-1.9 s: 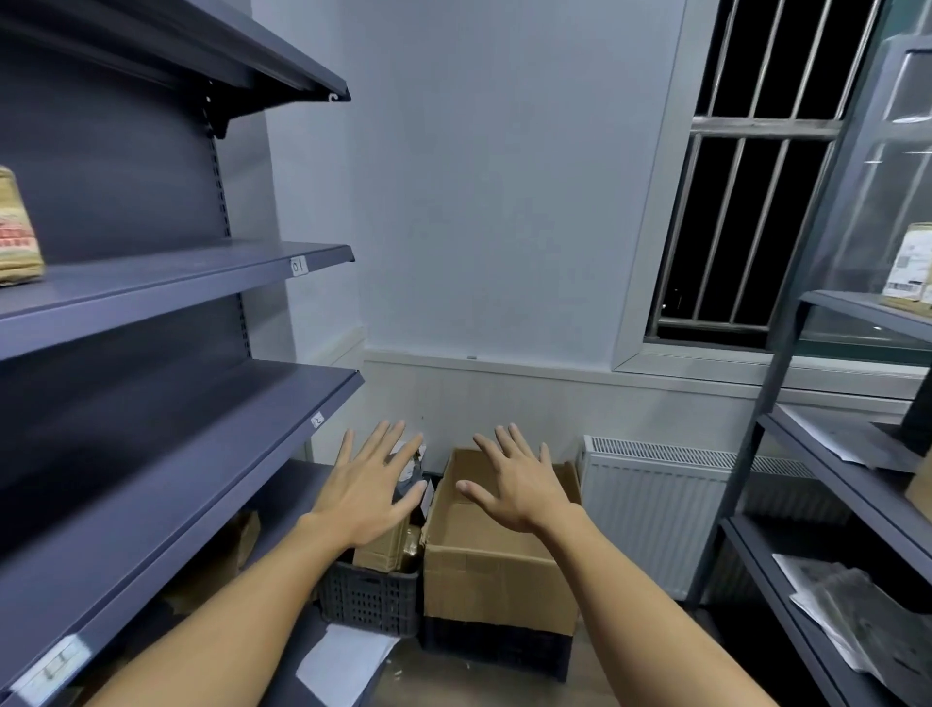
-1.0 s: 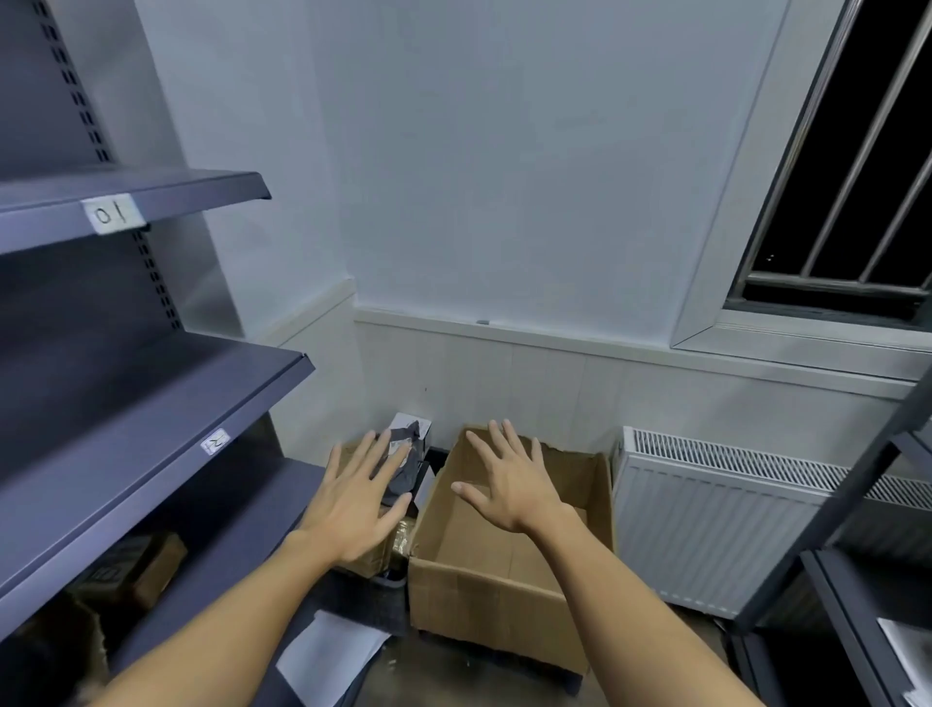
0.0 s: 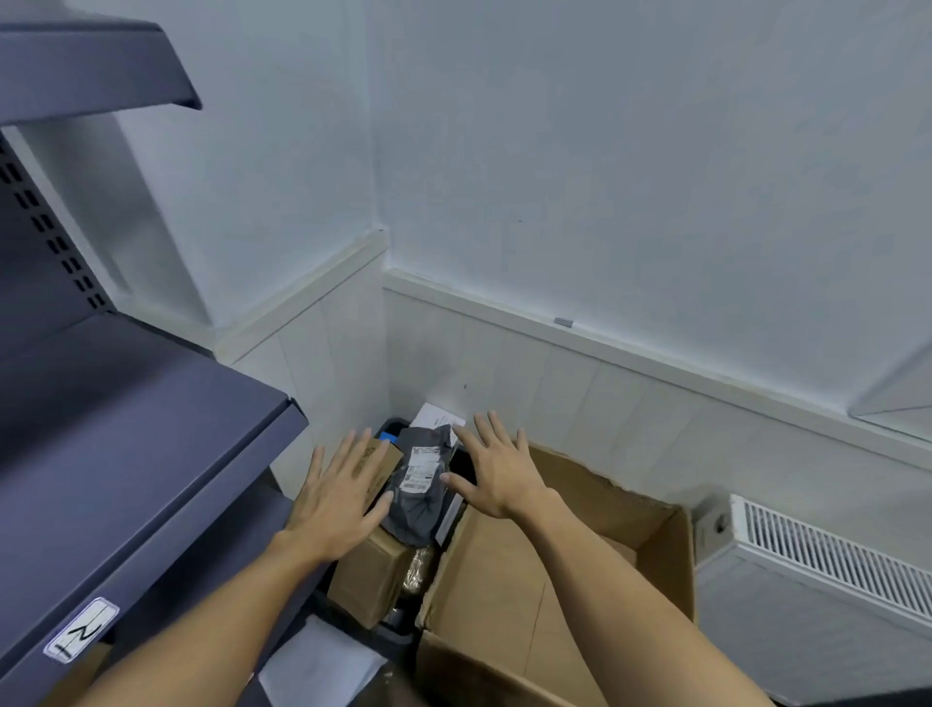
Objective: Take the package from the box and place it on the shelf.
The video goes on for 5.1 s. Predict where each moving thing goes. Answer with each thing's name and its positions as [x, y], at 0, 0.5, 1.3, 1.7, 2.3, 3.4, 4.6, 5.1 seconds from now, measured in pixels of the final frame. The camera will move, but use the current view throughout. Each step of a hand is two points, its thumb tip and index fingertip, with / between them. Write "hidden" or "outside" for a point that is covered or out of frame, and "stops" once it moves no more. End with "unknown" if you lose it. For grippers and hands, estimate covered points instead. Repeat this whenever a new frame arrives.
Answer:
flat brown printed cardboard box: [376, 466] [376, 466] [376, 466] [376, 466] [371, 445] [377, 478] [387, 484] [392, 481]
dark gray plastic mailer bag with white label: [418, 481] [418, 481] [418, 481] [418, 481] [418, 481] [432, 484] [443, 471] [445, 471]
left hand: [390, 490]/[383, 434] [394, 465]/[369, 428] [395, 483]/[378, 452] [372, 502]/[375, 447] [375, 486]/[373, 436] [380, 492]/[350, 481] [384, 505]/[360, 485] [401, 506]/[366, 483]
right hand: [444, 470]/[458, 419] [447, 444]/[447, 404] [415, 481]/[414, 451] [413, 488]/[413, 461] [417, 485]/[420, 459] [436, 493]/[450, 455] [461, 481]/[471, 464] [454, 519]/[466, 469]

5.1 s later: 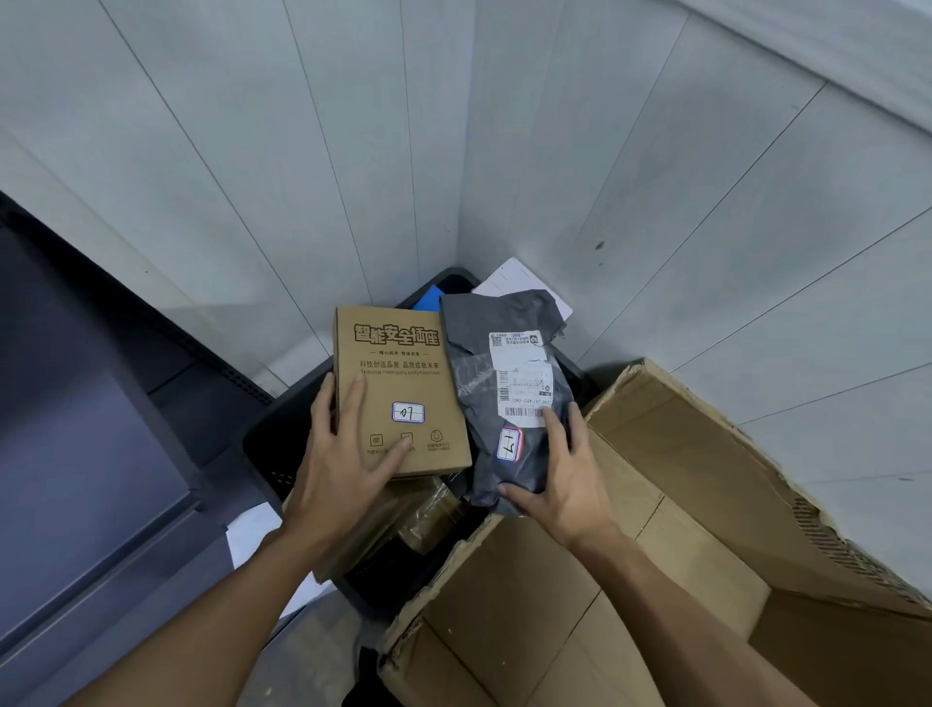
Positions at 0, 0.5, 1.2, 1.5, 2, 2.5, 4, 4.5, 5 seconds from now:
flat brown printed cardboard box: [402, 389] [408, 393] [414, 390] [417, 389] [419, 376] [433, 349] [416, 90] hidden hidden
dark gray plastic mailer bag with white label: [508, 394] [514, 381] [517, 378] [516, 377] [525, 358] [566, 334] [786, 94] hidden hidden
left hand: [406, 440]/[357, 375] [429, 480]/[362, 377] [428, 473]/[366, 374] [433, 477]/[370, 374] [438, 473]/[364, 354] [452, 476]/[353, 316] [464, 434]/outside unknown
right hand: [498, 485]/[548, 402] [473, 466]/[555, 391] [485, 448]/[555, 374] [505, 445]/[542, 382] [527, 435]/[571, 364] [567, 420]/[633, 331] [874, 281]/outside unknown

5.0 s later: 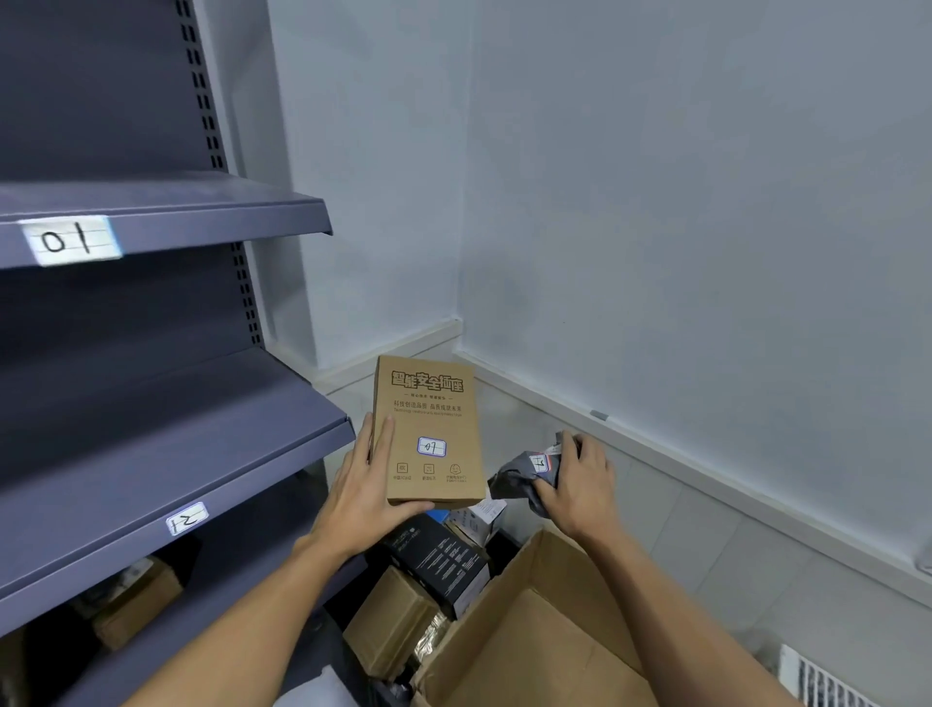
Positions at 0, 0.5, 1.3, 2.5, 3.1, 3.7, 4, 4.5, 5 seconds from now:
flat brown printed cardboard box: [430, 430] [405, 449] [433, 447] [411, 438] [312, 488] [156, 552] [10, 621] outside hidden
dark gray plastic mailer bag with white label: [527, 472] [523, 407] [521, 432] [511, 416] [421, 441] [318, 460] [243, 487] [48, 578] outside
left hand: [435, 504]/[382, 409] [416, 520]/[350, 431] [453, 522]/[376, 434] [429, 517]/[352, 423] [343, 577]/[237, 488] [205, 657]/[12, 573] outside outside unknown
right hand: [531, 476]/[561, 434] [528, 424]/[561, 372] [539, 491]/[550, 437] [519, 465]/[538, 402] [438, 490]/[457, 416] [332, 515]/[359, 421] [262, 546]/[295, 438] [92, 647]/[139, 497] outside

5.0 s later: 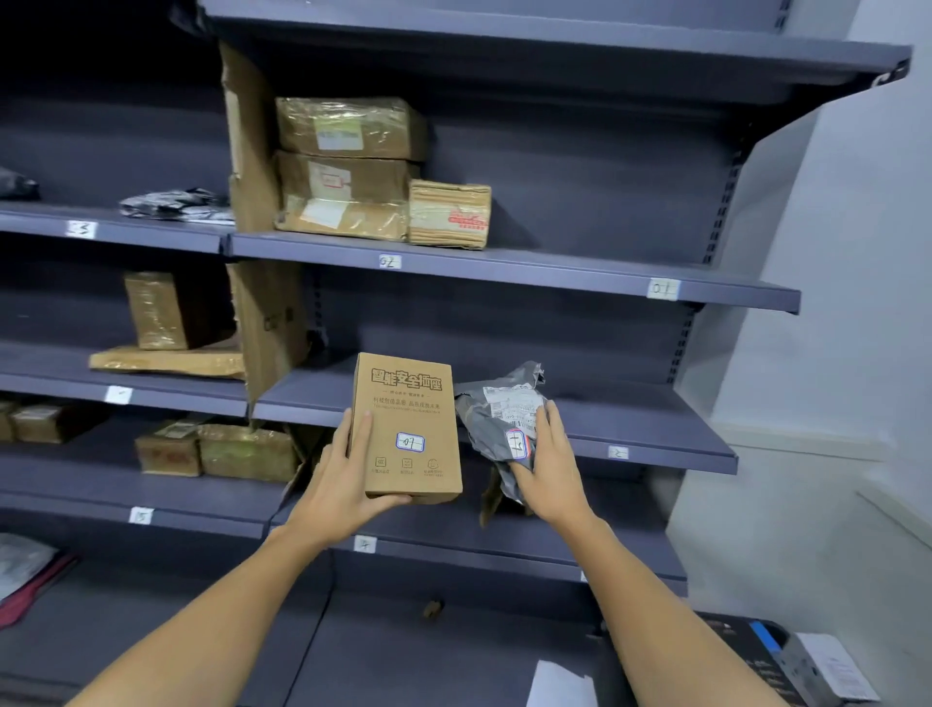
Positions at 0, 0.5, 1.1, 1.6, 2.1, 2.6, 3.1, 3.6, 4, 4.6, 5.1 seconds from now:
flat brown printed cardboard box: [408, 426] [326, 422] [303, 424] [191, 423] [36, 421] outside outside outside outside outside outside
dark gray plastic mailer bag with white label: [502, 418] [420, 408] [392, 407] [300, 404] [174, 409] [107, 375] [68, 353] outside outside outside outside
left hand: [409, 498]/[363, 403] [334, 495]/[274, 403] [313, 495]/[254, 408] [197, 495]/[132, 405] [38, 497]/outside outside outside outside outside outside outside
right hand: [511, 456]/[540, 402] [432, 443]/[458, 387] [404, 439]/[423, 388] [310, 437]/[336, 384] [178, 442]/[222, 389] [119, 404]/[153, 353] [72, 379]/[109, 335] outside outside outside outside

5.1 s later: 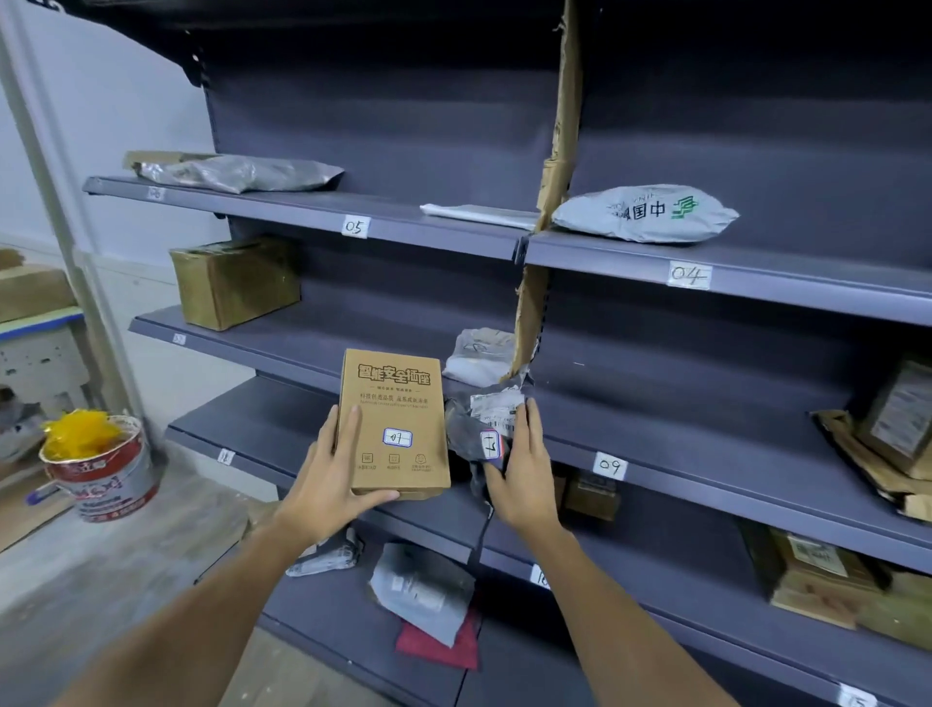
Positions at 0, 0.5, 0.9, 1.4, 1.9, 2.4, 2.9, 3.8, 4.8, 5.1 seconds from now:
flat brown printed cardboard box: [395, 421] [340, 398] [270, 367] [272, 328] [289, 322] [292, 320] [289, 318] [282, 309] [270, 303] [268, 304]
dark gray plastic mailer bag with white label: [486, 423] [390, 405] [308, 367] [307, 322] [318, 324] [324, 324] [322, 318] [316, 313] [314, 318] [319, 327]
left hand: [398, 492]/[349, 399] [305, 460]/[282, 372] [227, 413]/[206, 338] [235, 356]/[223, 296] [251, 333]/[253, 299] [261, 337]/[278, 329] [262, 332]/[276, 316] [258, 317]/[272, 304] [256, 329]/[271, 314] [267, 344]/[281, 328]
right hand: [487, 462]/[524, 403] [391, 439]/[430, 382] [307, 390]/[345, 347] [307, 338]/[337, 306] [313, 339]/[338, 315] [303, 346]/[332, 329] [300, 339]/[330, 323] [299, 335]/[326, 318] [293, 339]/[337, 328] [310, 352]/[341, 334]

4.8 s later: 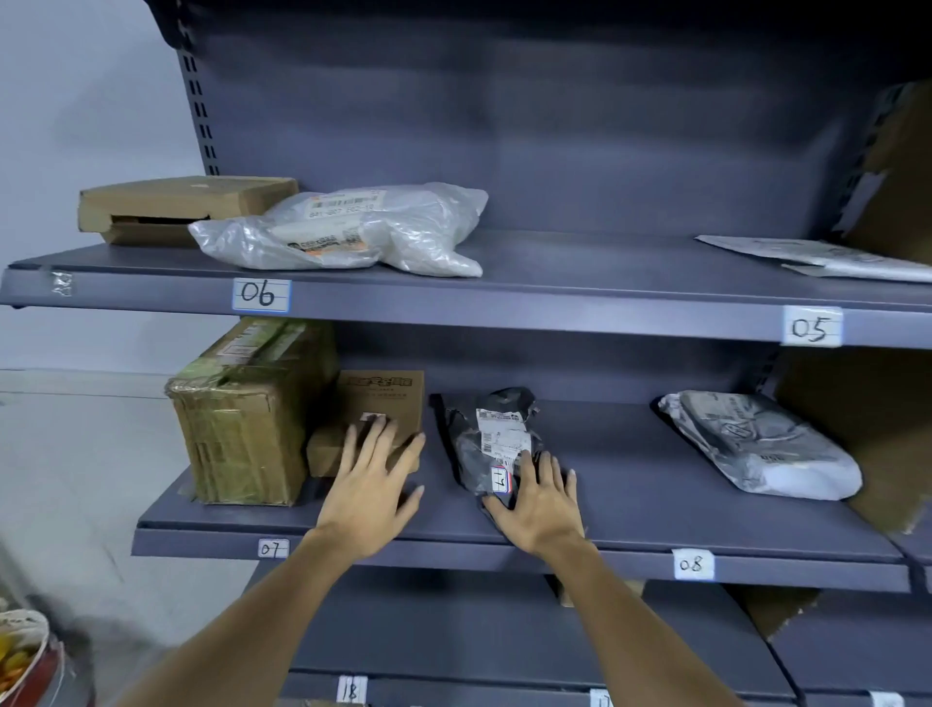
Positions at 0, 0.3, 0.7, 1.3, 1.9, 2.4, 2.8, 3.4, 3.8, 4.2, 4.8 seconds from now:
dark gray plastic mailer bag with white label: [491, 439] [523, 457] [561, 488] [633, 632] outside [821, 694] [760, 639] [697, 631] [672, 587] [670, 578] [682, 596]
left hand: [416, 487]/[409, 447] [462, 514]/[450, 471] [517, 575]/[494, 519] outside/[528, 641] outside outside/[653, 658] [644, 699]/[600, 661] [595, 700]/[591, 637] [596, 696]/[591, 633] [595, 698]/[589, 633] [607, 692]/[596, 631]
right hand: [484, 487]/[527, 446] [537, 508]/[555, 459] [588, 547]/[598, 489] outside/[704, 645] outside outside/[849, 667] [777, 684]/[797, 625] [700, 691]/[716, 638] [660, 625]/[684, 584] [651, 612]/[681, 572] [675, 657]/[697, 601]

